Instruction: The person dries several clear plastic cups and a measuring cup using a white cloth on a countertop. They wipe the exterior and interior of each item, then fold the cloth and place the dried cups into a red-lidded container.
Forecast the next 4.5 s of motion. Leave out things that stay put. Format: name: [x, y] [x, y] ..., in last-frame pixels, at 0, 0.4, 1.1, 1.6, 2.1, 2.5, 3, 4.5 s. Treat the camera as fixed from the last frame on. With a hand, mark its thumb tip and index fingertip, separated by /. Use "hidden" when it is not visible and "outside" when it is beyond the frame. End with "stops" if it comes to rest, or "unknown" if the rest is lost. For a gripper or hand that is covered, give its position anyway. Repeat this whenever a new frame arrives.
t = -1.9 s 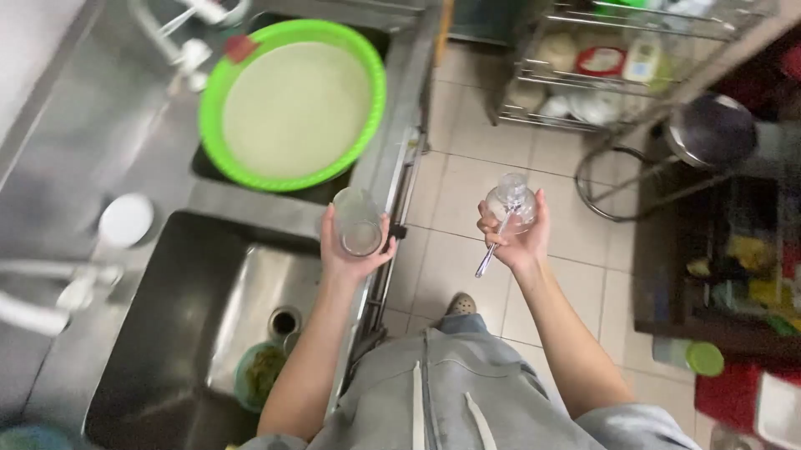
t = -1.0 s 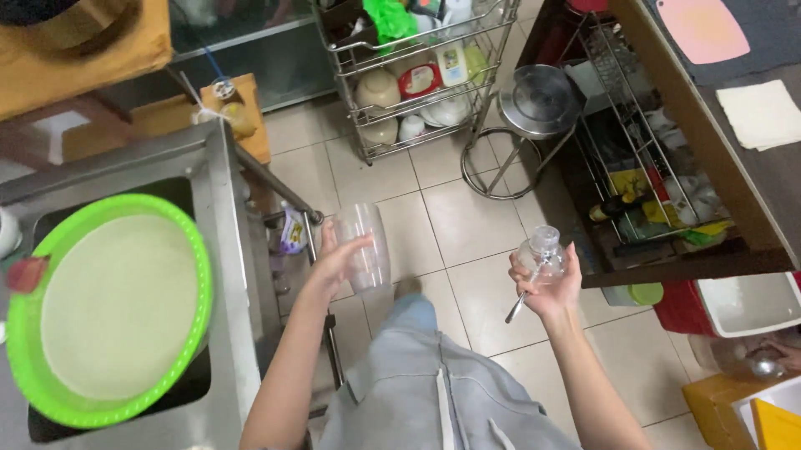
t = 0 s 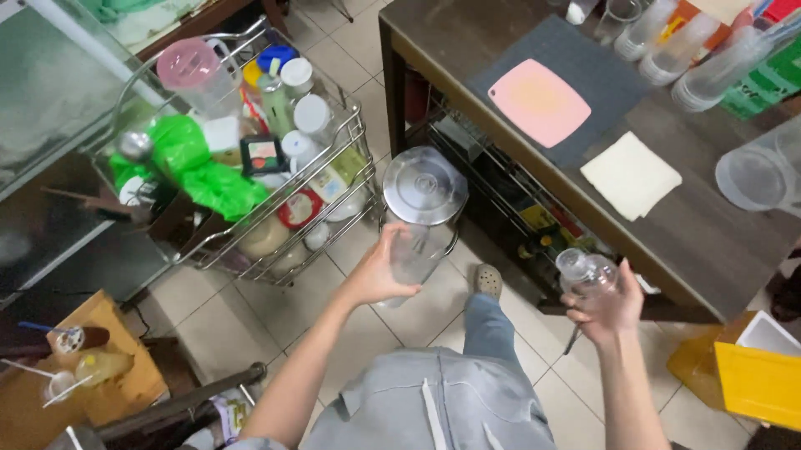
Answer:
tall clear plastic shaker cup: [414, 250] [527, 93] [581, 18] [591, 9] [586, 12] stops
clear domed shaker lid: [593, 276] [640, 116] [610, 45] [612, 45] [620, 45] stops
small clear shaker cap: [572, 262] [621, 107] hidden hidden hidden hidden hidden hidden
metal spoon: [576, 333] [660, 164] [672, 52] [667, 51] [662, 49] stops
white cloth: [631, 175] [631, 175] [631, 175] [631, 175] [631, 175] [634, 176] [645, 147] [576, 51]
left hand: [419, 294]/[407, 231] [569, 96]/[529, 51] [607, 26]/outside [626, 6]/outside [638, 81]/[627, 83] [631, 137]/[618, 136] [717, 103]/[718, 106] [638, 24]/[628, 7]
right hand: [627, 254]/[584, 265] [662, 73]/[643, 95] [599, 35]/[622, 14] [598, 29]/[622, 13] outside [697, 92]/[680, 104] [681, 124]/[658, 123] [599, 11]/[595, 36]

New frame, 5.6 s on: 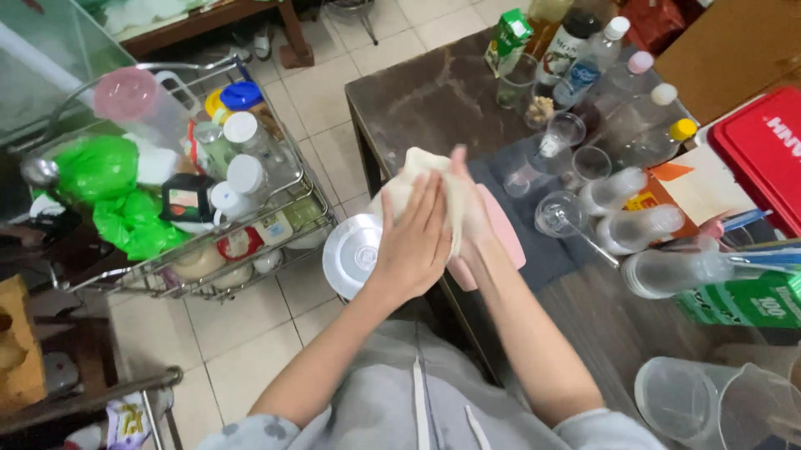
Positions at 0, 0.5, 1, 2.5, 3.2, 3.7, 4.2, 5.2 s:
white cloth: [425, 190] [414, 183] [373, 217] [379, 215] [357, 201] [426, 216] [453, 267] [371, 251]
left hand: [450, 225]/[444, 194] [421, 208]/[422, 202] [399, 215]/[402, 194] [424, 253]/[410, 211] [364, 192]/[367, 195] [419, 218]/[425, 188] [475, 278]/[465, 263] [362, 234]/[384, 228]
right hand: [466, 152]/[417, 169] [464, 145]/[443, 155] [334, 214]/[348, 215] [384, 224]/[362, 182] [374, 264]/[357, 239] [440, 194]/[418, 187] [419, 206]/[415, 195] [602, 247]/[598, 238]

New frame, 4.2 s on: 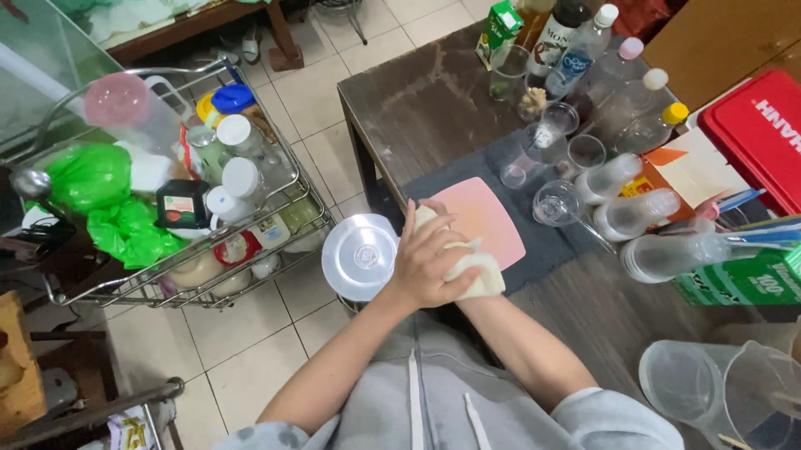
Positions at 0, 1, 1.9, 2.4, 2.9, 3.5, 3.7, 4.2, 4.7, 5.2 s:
metal spoon: [587, 226] [590, 220] [443, 248] [435, 249] [429, 226] [411, 215] [447, 220] [417, 204] [441, 218] [392, 211]
white cloth: [461, 260] [375, 250] [407, 257] [400, 258] [408, 233] [391, 202] [428, 235] [396, 196] [413, 240] [365, 179]
left hand: [483, 270]/[472, 256] [367, 233]/[388, 226] [420, 235]/[424, 251] [406, 266]/[397, 266] [401, 237]/[396, 234] [398, 207]/[387, 215] [429, 236]/[418, 247] [397, 202]/[392, 198] [418, 230]/[415, 231] [354, 178]/[366, 191]
right hand: [422, 202]/[417, 192] [605, 236]/[601, 227] [458, 257]/[452, 258] [468, 250]/[458, 251] [460, 225]/[449, 225] [440, 220]/[431, 225] [467, 217]/[461, 217] [439, 208]/[429, 214] [456, 213]/[453, 217] [418, 226]/[409, 240]

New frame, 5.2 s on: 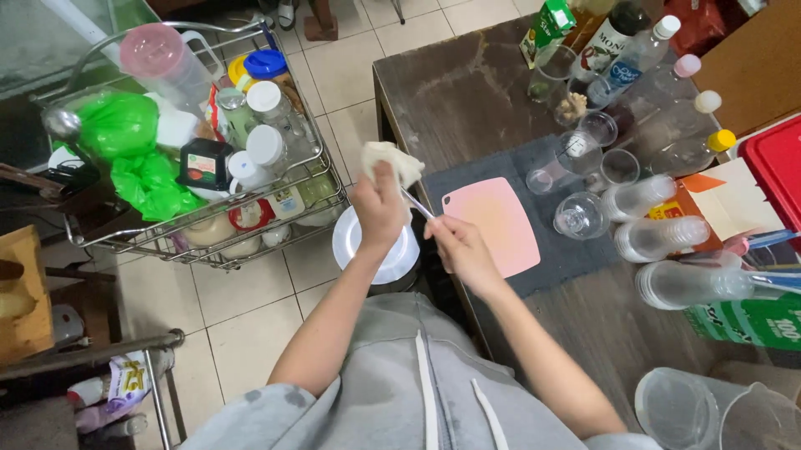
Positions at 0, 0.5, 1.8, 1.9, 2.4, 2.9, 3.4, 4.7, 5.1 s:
metal spoon: [417, 204] [418, 187] [391, 184] [387, 182] [385, 179] [447, 190] [509, 200] [776, 254] hidden
white cloth: [390, 166] [405, 188] [402, 194] [413, 200] [413, 210] [432, 234] [460, 239] [396, 224] [385, 212]
left hand: [381, 164]/[390, 178] [408, 166]/[416, 181] [403, 173]/[415, 182] [409, 184]/[413, 203] [417, 180]/[427, 201] [449, 220]/[428, 245] [470, 228]/[448, 248] [403, 203]/[398, 227] [369, 186]/[386, 187]
right hand: [437, 221]/[426, 234] [427, 213]/[414, 231] [412, 219]/[410, 245] [419, 216]/[416, 242] [422, 225]/[418, 228] [443, 201]/[432, 199] [511, 195]/[504, 196] [766, 253]/outside [800, 214]/outside

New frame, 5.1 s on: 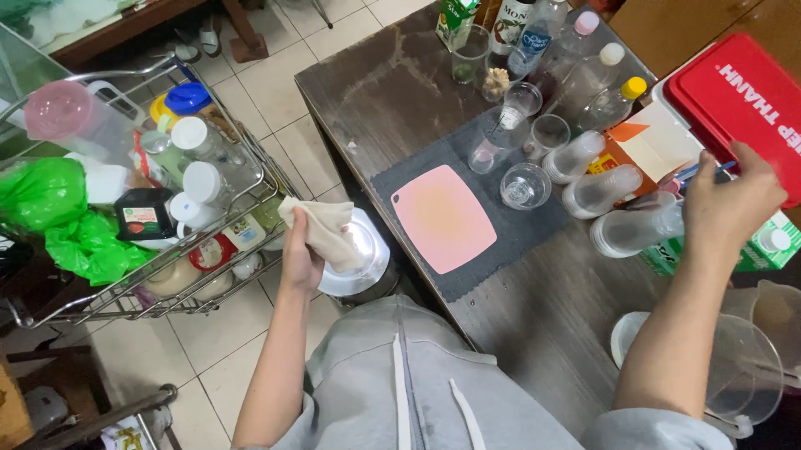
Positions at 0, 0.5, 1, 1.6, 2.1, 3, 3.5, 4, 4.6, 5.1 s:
clear domed shaker lid: [524, 186] [523, 189] [518, 194] [432, 231] [409, 234] [511, 200] [518, 210] stops
small clear shaker cap: hidden hidden hidden hidden [430, 233] [545, 252] [507, 236] [487, 243] hidden hidden
white cloth: [325, 230] [308, 242] [325, 255] [398, 245] [386, 254] [489, 214] [497, 217] [473, 239] [448, 242] [419, 270]
left hand: [301, 209]/[322, 204] [263, 221]/[297, 205] [291, 227]/[326, 218] [407, 238]/[406, 213] [398, 234]/[393, 225] [501, 206]/[488, 195] [489, 226]/[493, 214] [482, 250]/[465, 247] [458, 245]/[446, 252] [450, 250]/[446, 260]
right hand: [707, 149]/[737, 143] [508, 203]/[547, 175] [492, 211]/[552, 180] [445, 246]/[432, 201] [435, 208]/[422, 222] [563, 239]/[545, 242] [534, 211]/[496, 236] [504, 213]/[481, 232] [460, 209]/[449, 228] [455, 273]/[446, 241]

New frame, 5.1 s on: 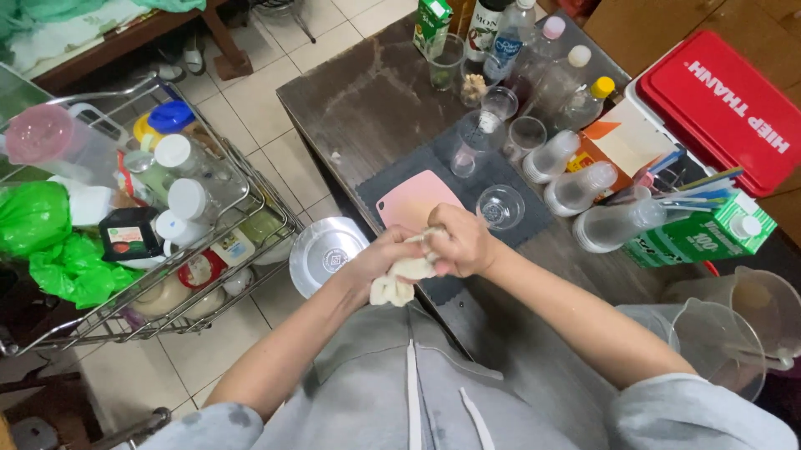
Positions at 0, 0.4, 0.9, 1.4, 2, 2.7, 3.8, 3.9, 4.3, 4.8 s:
small clear shaker cap: hidden hidden hidden [414, 211] hidden hidden hidden hidden hidden [590, 275]
white cloth: [403, 271] [407, 238] [395, 257] [380, 193] [386, 210] [397, 219] [430, 235] [434, 238] [436, 264] [388, 244]
left hand: [433, 249]/[429, 259] [423, 242]/[417, 246] [418, 233]/[419, 239] [381, 209]/[386, 204] [377, 192]/[384, 215] [404, 242]/[399, 208] [437, 252]/[424, 224] [440, 255]/[432, 224] [426, 238]/[428, 243] [366, 219]/[381, 225]
right hand: [438, 271]/[428, 241] [427, 203]/[416, 218] [415, 224]/[409, 212] [433, 166]/[421, 225] [388, 218]/[384, 241] [395, 221]/[393, 225] [423, 263]/[417, 248] [427, 263]/[421, 245] [461, 281]/[457, 258] [574, 268]/[584, 276]

